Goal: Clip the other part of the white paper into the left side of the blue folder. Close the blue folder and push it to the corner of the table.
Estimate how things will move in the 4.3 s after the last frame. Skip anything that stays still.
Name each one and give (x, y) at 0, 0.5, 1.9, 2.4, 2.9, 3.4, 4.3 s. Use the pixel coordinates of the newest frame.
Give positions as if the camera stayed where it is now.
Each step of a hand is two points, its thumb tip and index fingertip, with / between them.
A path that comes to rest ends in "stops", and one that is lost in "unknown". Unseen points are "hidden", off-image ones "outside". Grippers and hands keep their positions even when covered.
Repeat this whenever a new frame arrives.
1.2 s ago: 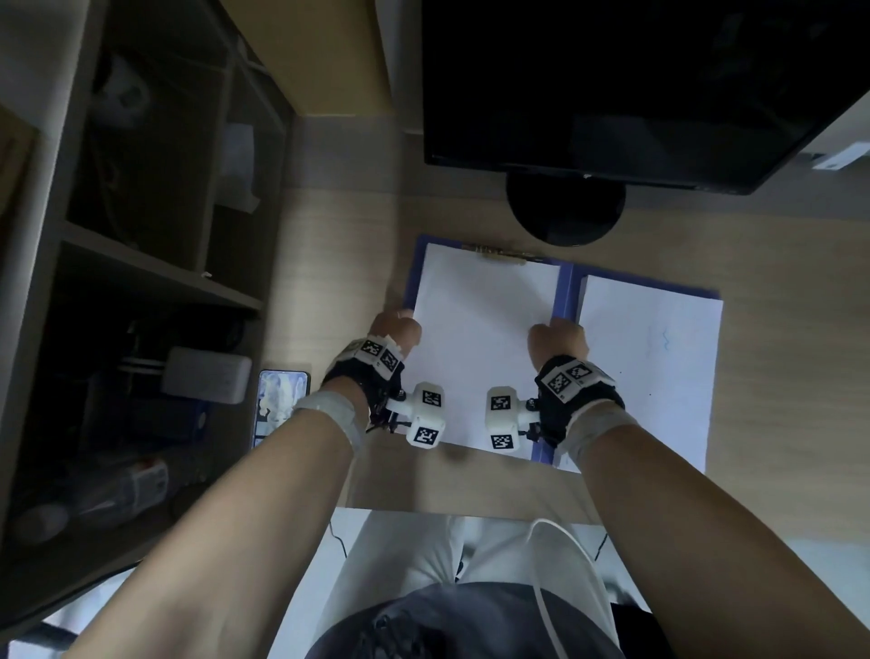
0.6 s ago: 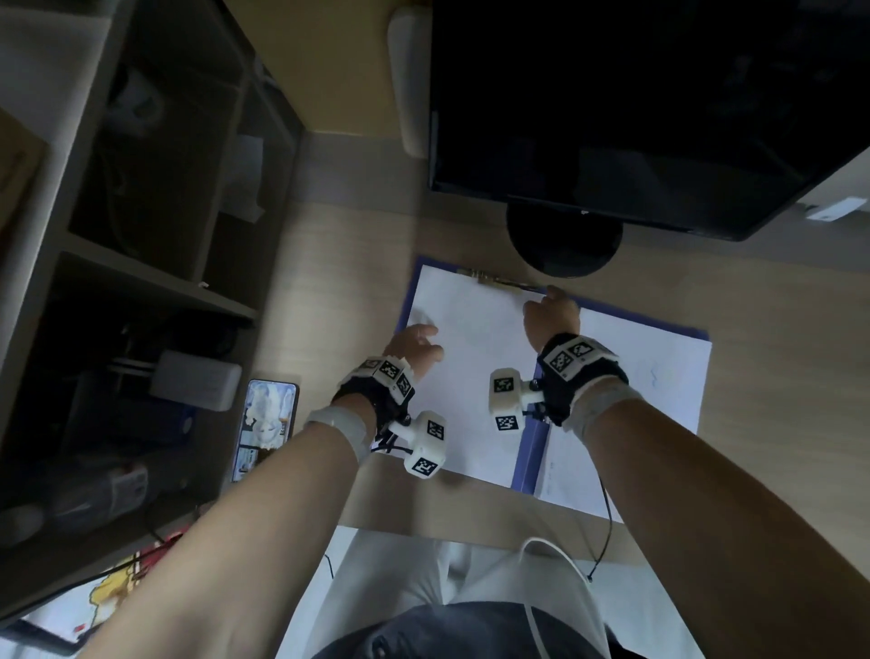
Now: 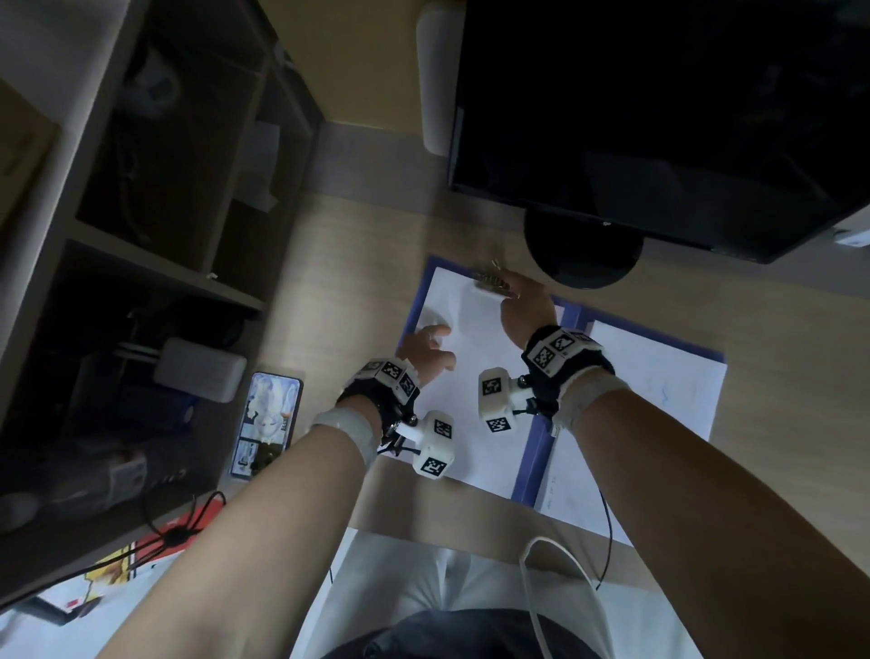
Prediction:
blue folder: (551, 401) (551, 401) (551, 401) (553, 403) (602, 460) (671, 450) (626, 426)
white paper sheets: (476, 378) (473, 381) (473, 374) (473, 374) (552, 411) hidden hidden
left hand: (451, 365)/(448, 332) (448, 365)/(447, 332) (423, 349)/(408, 360) (420, 355)/(412, 355) (537, 365)/(523, 401) (650, 444)/(629, 436) (594, 423)/(553, 402)
right hand: (515, 306)/(495, 273) (501, 317)/(494, 265) (475, 362)/(497, 348) (475, 372)/(495, 346) (549, 381)/(538, 384) (721, 449)/(725, 464) (693, 451)/(706, 448)

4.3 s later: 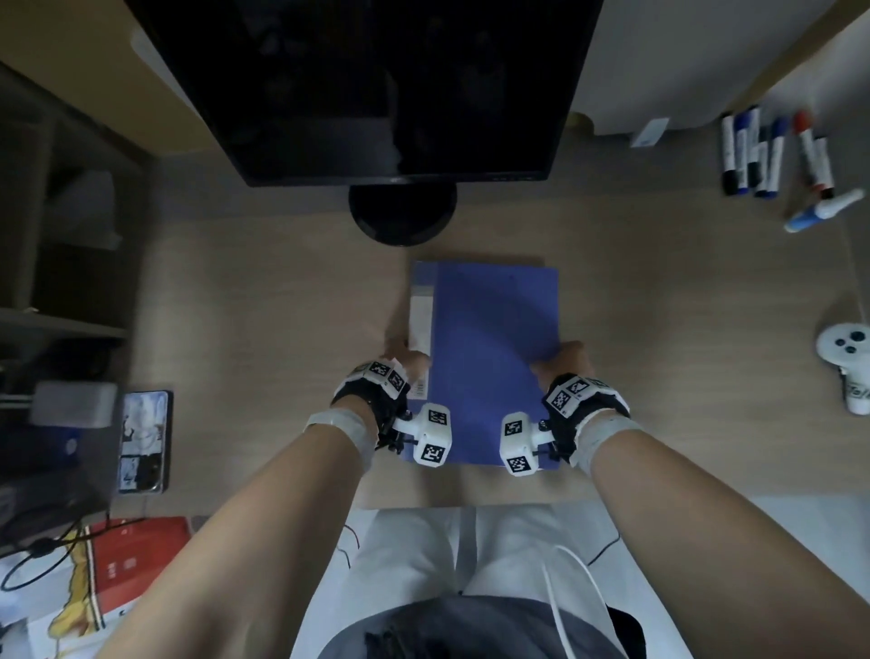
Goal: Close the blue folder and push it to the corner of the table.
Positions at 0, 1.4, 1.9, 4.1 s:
blue folder: (484, 361) (480, 324) (302, 299) (172, 230)
left hand: (436, 362)/(410, 355) (429, 331)/(407, 328) (252, 334)/(253, 344) (189, 314)/(201, 313)
right hand: (535, 366)/(555, 362) (531, 321)/(532, 325) (352, 296)/(367, 299) (257, 298)/(246, 291)

